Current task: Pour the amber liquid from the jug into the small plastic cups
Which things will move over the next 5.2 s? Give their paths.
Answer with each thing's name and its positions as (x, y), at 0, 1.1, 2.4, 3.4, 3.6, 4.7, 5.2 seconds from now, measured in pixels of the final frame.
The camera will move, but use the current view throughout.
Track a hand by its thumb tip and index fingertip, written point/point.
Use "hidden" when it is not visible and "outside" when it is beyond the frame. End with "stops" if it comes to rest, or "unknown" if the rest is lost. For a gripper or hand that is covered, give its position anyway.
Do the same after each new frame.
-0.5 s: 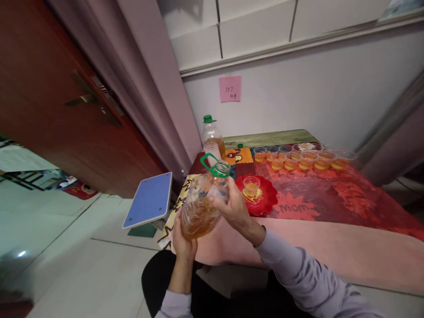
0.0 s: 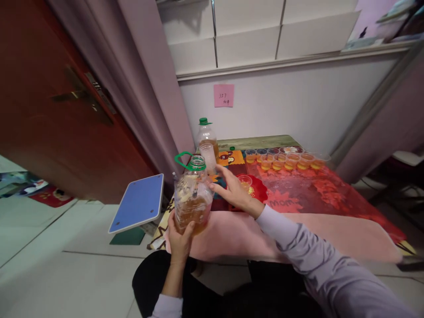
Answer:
small clear plastic cup: (246, 183) (243, 176) (247, 154) hidden hidden (251, 155) (251, 155)
right hand: (209, 184)/(212, 165) (242, 179)/(245, 171) (241, 154)/(242, 151) (207, 146)/(208, 146) (210, 135)/(211, 136) unknown

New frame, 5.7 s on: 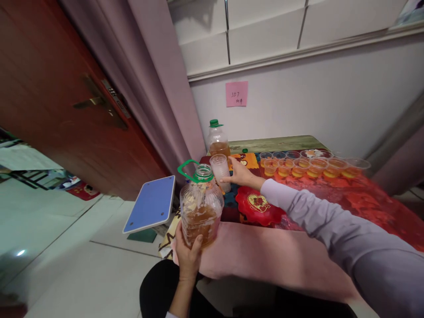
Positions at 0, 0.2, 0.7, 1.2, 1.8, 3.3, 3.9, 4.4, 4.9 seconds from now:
open clear jug with green handle: (201, 208) (202, 207) (202, 207) (203, 205) (200, 202) (209, 203) (219, 210) (221, 211) (210, 218)
small clear plastic cup: hidden hidden hidden (240, 150) (259, 197) (265, 192) stops
left hand: (198, 233)/(182, 220) (199, 233)/(183, 219) (200, 232)/(185, 217) (200, 232)/(185, 217) (200, 229)/(185, 217) (206, 229)/(185, 215) (189, 222)/(185, 211) (189, 221)/(192, 213) (170, 221)/(180, 216)
right hand: (219, 179)/(223, 157) (223, 168)/(220, 154) (223, 163)/(222, 164) (242, 155)/(244, 155) (265, 200)/(262, 189) (241, 203)/(240, 182) (250, 195)/(243, 181) (250, 198)/(243, 181) (248, 201)/(237, 188)

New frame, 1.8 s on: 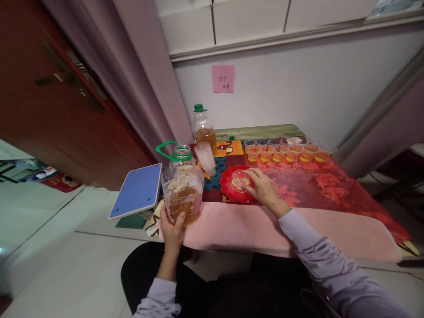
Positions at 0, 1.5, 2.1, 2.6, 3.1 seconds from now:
open clear jug with green handle: (184, 187) (193, 187) (201, 192) (203, 194) (191, 200)
left hand: (183, 211)/(169, 202) (188, 211)/(169, 199) (172, 204)/(169, 196) (172, 205)/(176, 198) (152, 204)/(162, 199)
right hand: (245, 184)/(242, 174) (219, 184)/(221, 167) (228, 177)/(224, 166) (228, 180)/(223, 166) (226, 182)/(218, 173)

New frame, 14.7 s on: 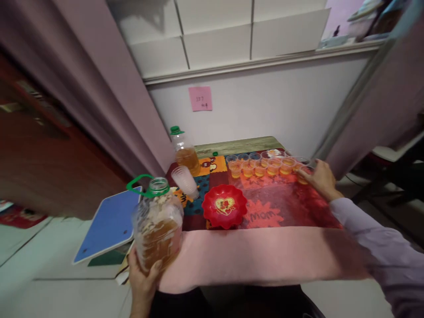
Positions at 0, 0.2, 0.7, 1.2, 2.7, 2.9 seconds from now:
small clear plastic cup: hidden hidden hidden (179, 174) (226, 198) (226, 199)
right hand: (294, 169)/(307, 162) (272, 163)/(274, 158) (180, 183)/(178, 179) (182, 178)/(181, 177) (224, 204)/(229, 187) (223, 203)/(232, 183)

